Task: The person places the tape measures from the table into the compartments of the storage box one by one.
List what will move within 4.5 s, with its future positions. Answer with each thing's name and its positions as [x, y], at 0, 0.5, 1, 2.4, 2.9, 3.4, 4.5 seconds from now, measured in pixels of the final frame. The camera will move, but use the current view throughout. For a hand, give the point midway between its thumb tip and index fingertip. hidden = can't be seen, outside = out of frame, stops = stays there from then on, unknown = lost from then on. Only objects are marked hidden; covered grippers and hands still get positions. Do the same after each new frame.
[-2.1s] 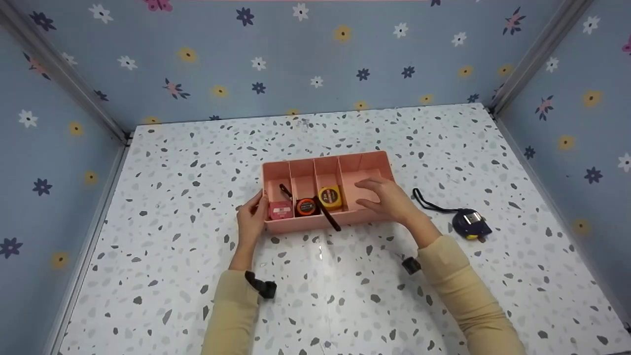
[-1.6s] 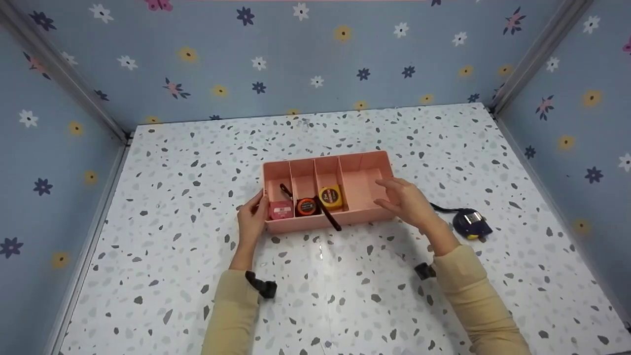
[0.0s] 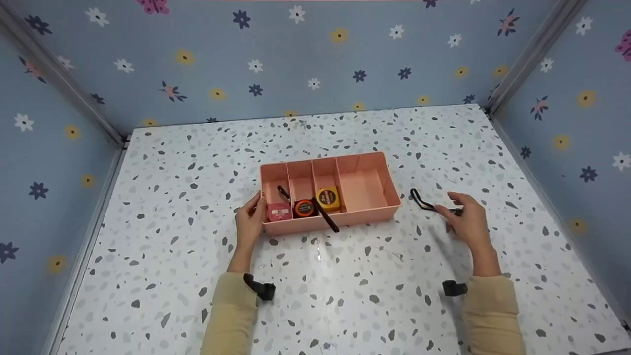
dark blue tape measure with strap: [468, 224] [465, 224] [465, 224] [466, 220] [465, 219] [460, 214] [438, 206]
right hand: [435, 195] [451, 199] [459, 203] [456, 214] [456, 213] [451, 207] [428, 198]

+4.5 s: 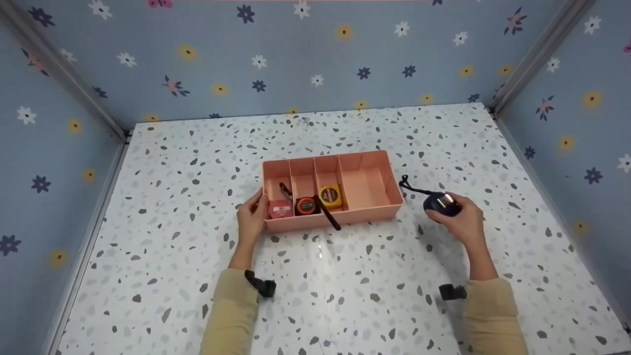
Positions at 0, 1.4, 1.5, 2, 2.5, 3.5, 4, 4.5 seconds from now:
dark blue tape measure with strap: [442, 205] [399, 190] [397, 189] [384, 185] [373, 184] [363, 192] [362, 193] [358, 199]
right hand: [430, 197] [386, 183] [384, 182] [372, 180] [359, 181] [351, 188] [352, 190] [353, 178]

